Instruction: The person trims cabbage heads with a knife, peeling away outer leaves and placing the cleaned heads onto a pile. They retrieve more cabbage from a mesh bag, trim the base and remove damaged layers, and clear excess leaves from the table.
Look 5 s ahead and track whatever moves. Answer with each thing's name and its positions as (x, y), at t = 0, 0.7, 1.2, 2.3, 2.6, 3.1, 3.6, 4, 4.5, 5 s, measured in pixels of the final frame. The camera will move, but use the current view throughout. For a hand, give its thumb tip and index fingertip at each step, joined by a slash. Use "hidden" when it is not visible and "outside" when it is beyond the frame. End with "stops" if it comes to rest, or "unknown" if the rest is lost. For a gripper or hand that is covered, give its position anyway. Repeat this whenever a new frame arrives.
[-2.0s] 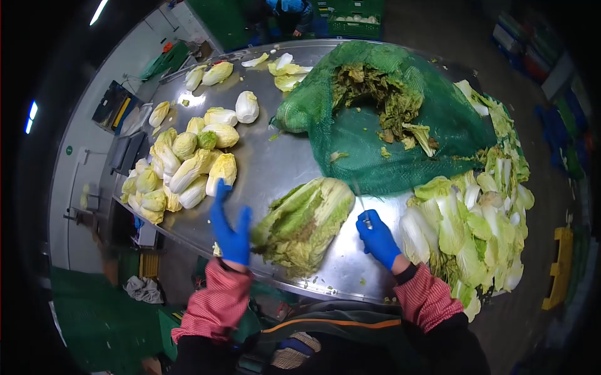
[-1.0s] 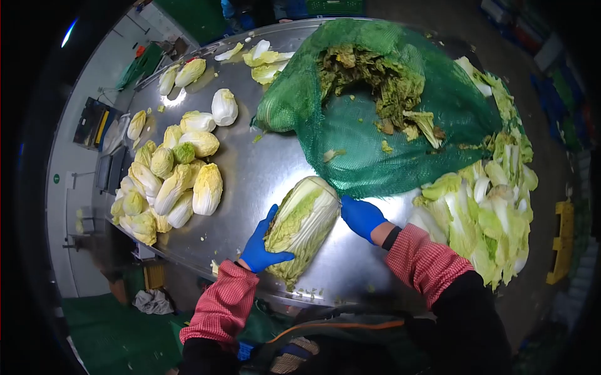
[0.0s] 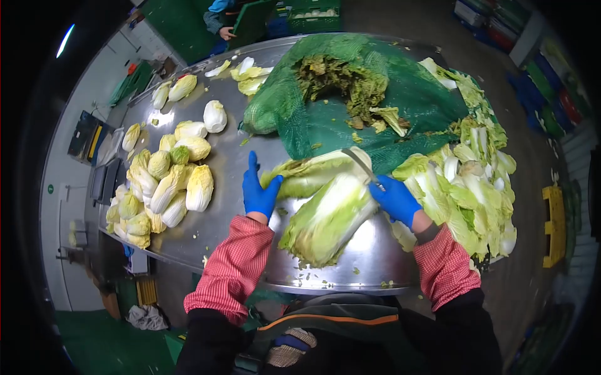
curved steel knife: (362, 167) (406, 198) (507, 136) (376, 173) (378, 176) (367, 171) (374, 187) (367, 187) (357, 181) (382, 182)
large napa cabbage: (329, 216) (362, 233) (365, 234) (345, 216) (341, 206) (331, 188) (331, 192) (338, 194) (334, 194) (344, 212)
broad pale green cabbage leaf: hidden hidden hidden hidden (297, 196) (222, 207) stops
left hand: (282, 180)/(259, 158) (382, 234)/(387, 193) (358, 204)/(350, 177) (347, 210)/(332, 178) (307, 180)/(294, 178) (328, 191)/(309, 166) (338, 203)/(320, 159) (343, 221)/(326, 169) (341, 211)/(323, 166) (342, 197)/(336, 181)
right hand: (369, 189)/(374, 189) (394, 220)/(402, 220) (476, 149)/(475, 153) (371, 191)/(372, 188) (371, 192)/(374, 188) (361, 185)/(368, 179) (378, 209)/(375, 206) (369, 200)/(370, 198) (370, 196)/(371, 193) (370, 201)/(379, 192)

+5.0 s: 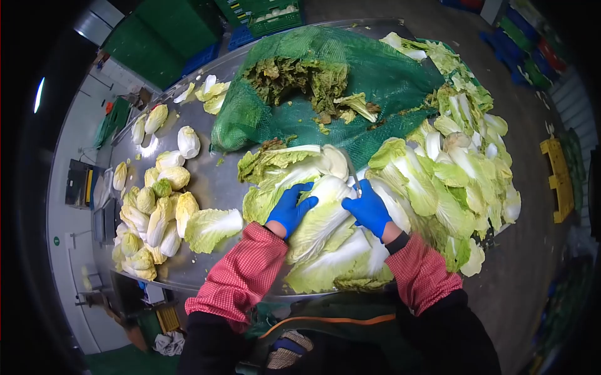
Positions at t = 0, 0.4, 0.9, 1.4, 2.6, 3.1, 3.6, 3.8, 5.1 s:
curved steel knife: (354, 178) (363, 189) (352, 191) (333, 182) (366, 200) (383, 204) (307, 188) (322, 192) (325, 195)
large napa cabbage: (321, 216) (332, 212) (313, 209) (313, 205) (341, 212) (305, 217) (299, 229) (302, 238) (308, 231)
left hand: (315, 202)/(308, 185) (341, 219)/(312, 185) (320, 224)/(297, 186) (320, 217)/(296, 185) (265, 218)/(236, 198) (292, 210)/(306, 206) (301, 244)/(275, 203) (286, 233)/(289, 213) (292, 222)/(290, 192)
right hand: (343, 201)/(354, 188) (359, 224)/(361, 202) (359, 205)/(361, 204) (349, 200)/(349, 198) (368, 215)/(369, 203) (385, 224)/(389, 210) (312, 230)/(320, 188) (332, 226)/(332, 194) (330, 233)/(333, 193)

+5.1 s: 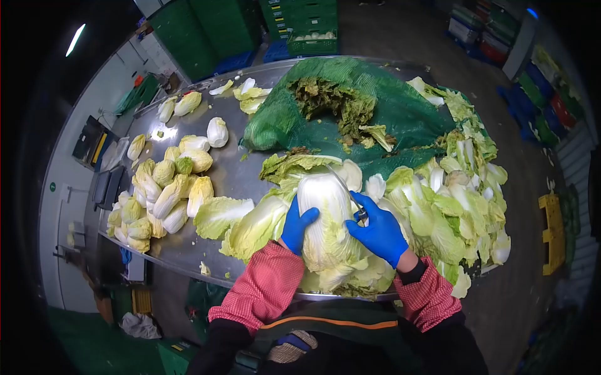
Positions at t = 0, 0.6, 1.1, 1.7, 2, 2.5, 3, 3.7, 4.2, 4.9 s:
curved steel knife: (347, 192) (384, 181) (355, 185) (353, 194) (360, 204) (360, 200) (360, 192) (362, 180) (349, 194) (353, 183)
large napa cabbage: (327, 221) (324, 229) (325, 222) (325, 227) (332, 229) (336, 230) (336, 226) (328, 221) stops
left hand: (316, 210)/(315, 188) (301, 200)/(329, 197) (315, 203)/(328, 196) (297, 207)/(325, 200) (330, 219)/(331, 205) (341, 224)/(331, 202) (340, 219)/(329, 196) (295, 193)/(328, 185) (333, 217)/(315, 187) (304, 184)/(339, 182)
right hand: (346, 224)/(354, 193) (380, 196)/(388, 179) (353, 215)/(357, 193) (352, 221)/(353, 209) (349, 232)/(363, 207) (361, 231)/(365, 207) (362, 219)/(364, 197) (357, 213)/(355, 193) (347, 227)/(352, 206) (345, 217)/(352, 196)

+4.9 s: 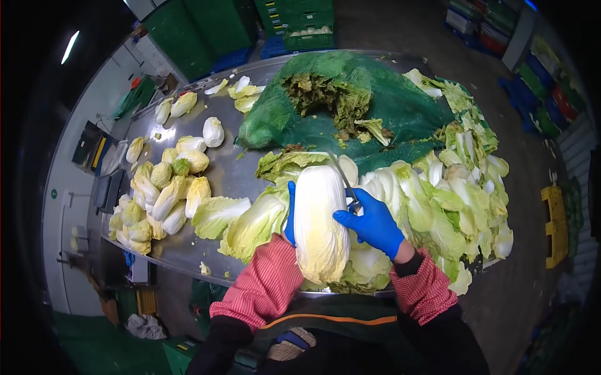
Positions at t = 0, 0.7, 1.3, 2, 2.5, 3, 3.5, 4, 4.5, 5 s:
curved steel knife: (345, 181) (368, 188) (364, 190) (298, 192) (240, 190) (173, 201) (191, 197) (206, 184) (197, 187) (186, 179)
large napa cabbage: (321, 223) (313, 227) (341, 228) (288, 234) (234, 236) (156, 218) (144, 189) (144, 189) (142, 187) (141, 170)
broad pale green cabbage leaf: (220, 216) (220, 216) (220, 216) (220, 216) (220, 216) (220, 216) (220, 216) (220, 216) (219, 216) (203, 202)
left hand: (296, 183)/(332, 180) (277, 200)/(316, 192) (341, 220)/(335, 190) (247, 208)/(280, 199) (193, 211)/(220, 205) (132, 220)/(147, 212) (120, 207)/(128, 208) (154, 235)/(173, 240) (142, 224)/(161, 215) (137, 203)/(154, 195)
right hand: (336, 216)/(345, 194) (366, 209)/(371, 191) (373, 228)/(367, 203) (296, 230)/(298, 203) (237, 211)/(245, 202) (174, 219)/(180, 210) (192, 213)/(197, 210) (200, 190)/(207, 198) (189, 202)/(196, 199) (178, 184)/(186, 182)

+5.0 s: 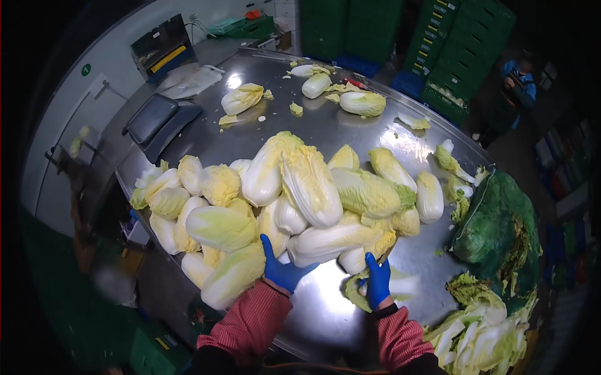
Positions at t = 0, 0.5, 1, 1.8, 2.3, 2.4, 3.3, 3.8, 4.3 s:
curved steel knife: (385, 255) (352, 211) (372, 251) hidden hidden hidden (514, 354) hidden hidden
large napa cabbage: (311, 186) (320, 136) (323, 130) hidden hidden hidden hidden hidden hidden
pile of trimmed cabbage heads: (300, 208) (305, 161) (389, 176) stops
heap of loose cabbage leaves: (479, 333) (479, 333) (479, 333) (496, 350) (501, 351) (504, 351) (522, 343) (503, 337) (515, 343)
broad pale green cabbage leaf: (380, 289) (364, 225) (388, 281) hidden hidden hidden hidden hidden hidden
left hand: (260, 235)/(298, 232) (252, 167)/(286, 175) (279, 202)/(287, 208) (471, 333)/(479, 307) (490, 348)/(494, 322) (492, 349)/(498, 323) (521, 343)/(533, 328) (506, 346)/(515, 336) (512, 346)/(518, 336)
right hand: (370, 256)/(371, 250) (362, 185)/(363, 191) (359, 275)/(375, 259) outside outside/(459, 369) outside/(468, 367) (513, 357)/(511, 358) (483, 353)/(482, 352) (513, 354)/(512, 352)

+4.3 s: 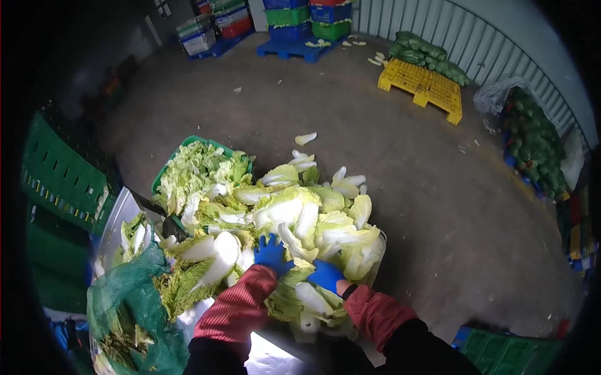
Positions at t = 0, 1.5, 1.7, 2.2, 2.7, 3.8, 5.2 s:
curved steel knife: hidden (110, 321) (114, 306) (130, 352) outside (166, 366) (179, 372)
napa cabbage with browned leaves: hidden (130, 338) (137, 325) (135, 363) outside outside outside
heap of loose cabbage leaves: (305, 234) (289, 230) stops
left hand: (293, 266)/(282, 241) (117, 330)/(129, 329) (126, 320)/(135, 320) (126, 364)/(131, 354) outside outside outside
right hand: (307, 275)/(309, 267) (114, 332)/(123, 327) (116, 317)/(124, 310) (139, 369)/(142, 361) outside (174, 374)/(176, 370) outside

